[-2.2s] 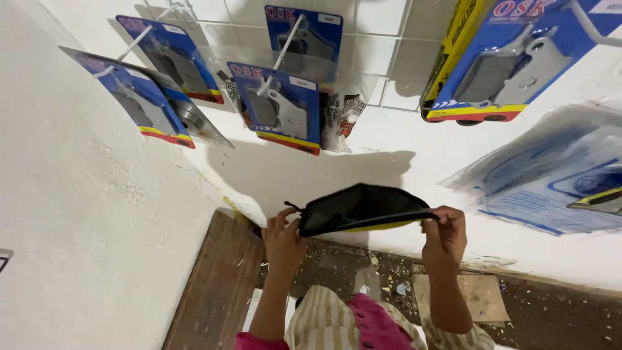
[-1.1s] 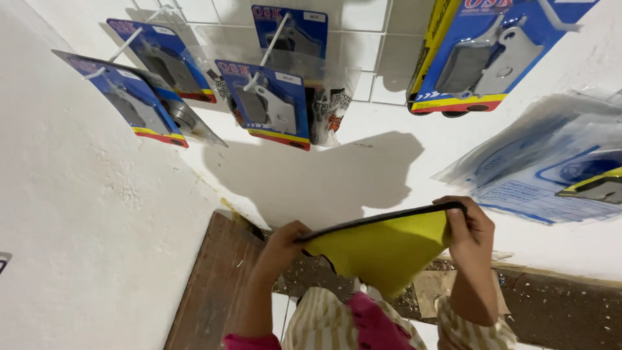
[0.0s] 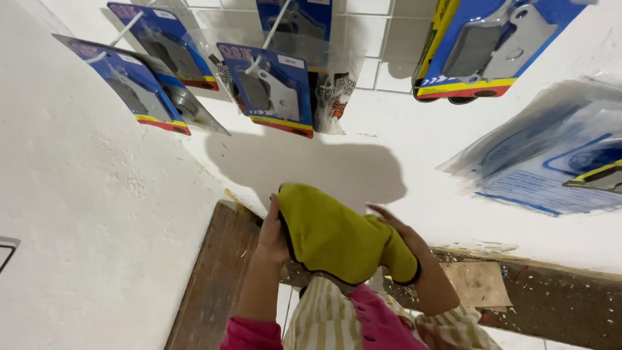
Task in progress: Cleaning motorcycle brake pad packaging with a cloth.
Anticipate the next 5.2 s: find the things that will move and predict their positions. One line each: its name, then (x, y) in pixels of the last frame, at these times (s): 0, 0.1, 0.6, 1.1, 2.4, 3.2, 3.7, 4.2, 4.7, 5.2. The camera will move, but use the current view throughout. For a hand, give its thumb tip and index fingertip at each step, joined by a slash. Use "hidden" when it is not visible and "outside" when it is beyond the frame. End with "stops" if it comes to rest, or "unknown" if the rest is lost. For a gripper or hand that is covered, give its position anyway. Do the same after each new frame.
yellow cloth with black trim: (342, 236) (346, 237) (351, 221) (349, 217) (340, 258) (367, 271) (368, 238) (365, 225) (341, 210) (342, 210)
left hand: (271, 196)/(298, 201) (280, 205)/(305, 212) (304, 236)/(300, 219) (273, 210)/(277, 208) (290, 252)/(289, 239) (298, 254)/(315, 258) (281, 240)/(323, 241) (285, 215)/(298, 216) (249, 200)/(251, 197) (246, 196)/(245, 197)
right hand: (377, 221)/(367, 205) (387, 216)/(383, 194) (406, 204)/(405, 185) (422, 205)/(431, 190) (401, 238)/(397, 233) (405, 260)/(395, 266) (432, 248)/(422, 233) (429, 223)/(431, 202) (434, 209)/(432, 197) (429, 204)/(440, 178)

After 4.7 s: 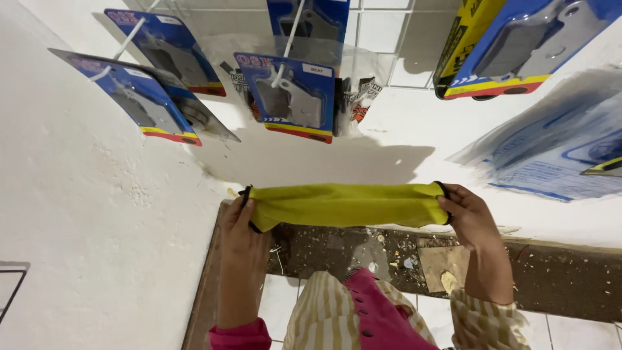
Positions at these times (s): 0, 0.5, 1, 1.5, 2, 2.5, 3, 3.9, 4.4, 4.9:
yellow cloth with black trim: (348, 205) (349, 205) (355, 196) (363, 194) (368, 195) (362, 210) (352, 215) (362, 197) (380, 233) (365, 224)
left hand: (253, 201)/(255, 198) (248, 196)/(248, 197) (242, 192)/(242, 199) (233, 184)/(241, 192) (242, 188)/(244, 191) (239, 189)/(242, 193) (230, 187)/(231, 194) (287, 195)/(279, 198) (373, 260)/(343, 203) (340, 216)/(369, 212)
right hand: (442, 198)/(439, 186) (438, 195)/(447, 167) (465, 176)/(472, 168) (479, 177)/(494, 155) (488, 190)/(497, 173) (474, 202)/(491, 184) (466, 207)/(469, 197) (433, 188)/(438, 193) (414, 196)/(405, 199) (374, 248)/(379, 236)

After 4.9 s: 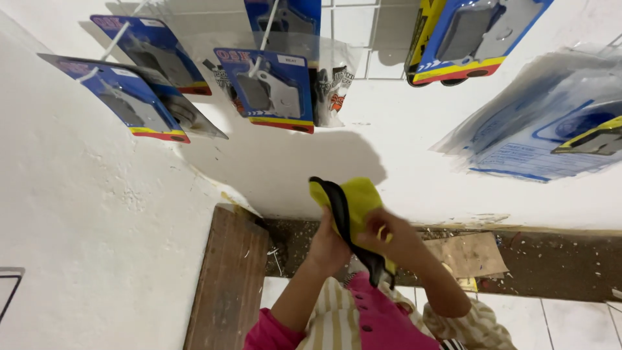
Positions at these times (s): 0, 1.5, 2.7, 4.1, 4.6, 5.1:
yellow cloth with black trim: (352, 214) (343, 225) (358, 215) (352, 202) stops
left hand: (327, 208)/(355, 203) (321, 211)/(317, 207) (284, 220)/(282, 210) (258, 209)/(259, 204) (254, 205)/(256, 200) (250, 198)/(251, 197)
right hand: (361, 237)/(366, 225) (374, 206)/(372, 203) (433, 199)/(437, 185) (445, 180)/(437, 176) (442, 182)/(435, 180) (448, 183)/(441, 181)

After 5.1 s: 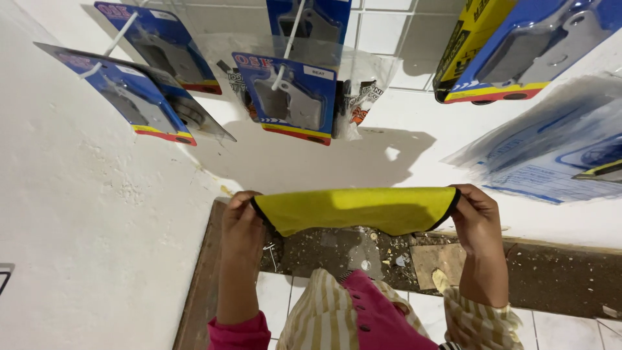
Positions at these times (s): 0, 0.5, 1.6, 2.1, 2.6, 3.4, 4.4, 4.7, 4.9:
yellow cloth with black trim: (355, 208) (354, 209) (355, 215) (358, 214) (349, 234) (345, 227) (362, 259) (356, 257) (351, 251)
left hand: (254, 201)/(255, 200) (270, 195)/(272, 194) (340, 223)/(340, 222) (333, 224)/(333, 215) (318, 217)/(326, 207) (296, 201)/(321, 200) (331, 245)/(330, 246) (326, 237)/(328, 226) (329, 233)/(332, 222)
right hand: (455, 194)/(448, 192) (437, 196)/(433, 196) (361, 222)/(362, 218) (365, 231)/(356, 222) (369, 252)/(374, 237) (373, 244)/(372, 218) (385, 244)/(393, 255) (377, 254)/(384, 264) (377, 246)/(376, 257)

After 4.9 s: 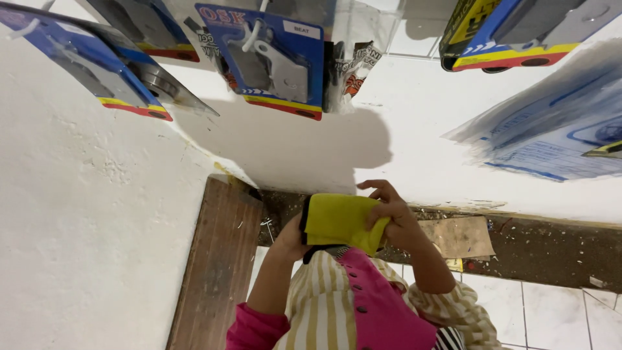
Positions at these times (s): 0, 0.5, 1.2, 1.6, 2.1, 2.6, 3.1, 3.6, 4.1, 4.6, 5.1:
yellow cloth with black trim: (343, 223) (335, 221) (343, 211) (335, 217) (342, 191) (344, 159) (336, 213) (313, 228) (328, 249) stops
left hand: (320, 205)/(323, 194) (322, 205)/(321, 203) (348, 211)/(343, 208) (288, 193)/(294, 194) (278, 190)/(273, 188) (271, 178)/(272, 171) (267, 206)/(269, 197) (269, 177)/(271, 166) (345, 225)/(349, 212) (351, 222)/(349, 219) (347, 222)/(347, 218)
right hand: (369, 218)/(368, 229) (338, 233)/(334, 201) (349, 211)/(351, 212) (386, 212)/(389, 222) (411, 187)/(446, 154) (415, 164)/(415, 155) (412, 201)/(404, 197) (361, 301)/(339, 296) (352, 237)/(357, 227) (354, 232)/(362, 225) (355, 225)/(364, 217)

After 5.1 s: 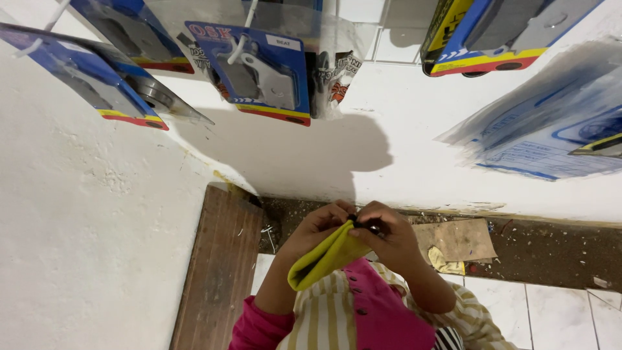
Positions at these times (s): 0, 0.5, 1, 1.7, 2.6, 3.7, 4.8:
yellow cloth with black trim: (327, 255) (363, 203) (360, 223) (345, 220) (341, 226) (343, 235) (340, 229)
left hand: (345, 229)/(345, 225) (327, 231)/(338, 214) (328, 227)/(316, 213) (319, 207)/(321, 218) (322, 219)/(316, 209) (311, 222)/(317, 208) (293, 204)/(315, 209)
right hand: (352, 232)/(361, 224) (400, 206)/(403, 199) (406, 195)/(403, 193) (374, 206)/(366, 200) (364, 221)/(360, 213) (372, 214)/(373, 170) (376, 220)/(363, 227)

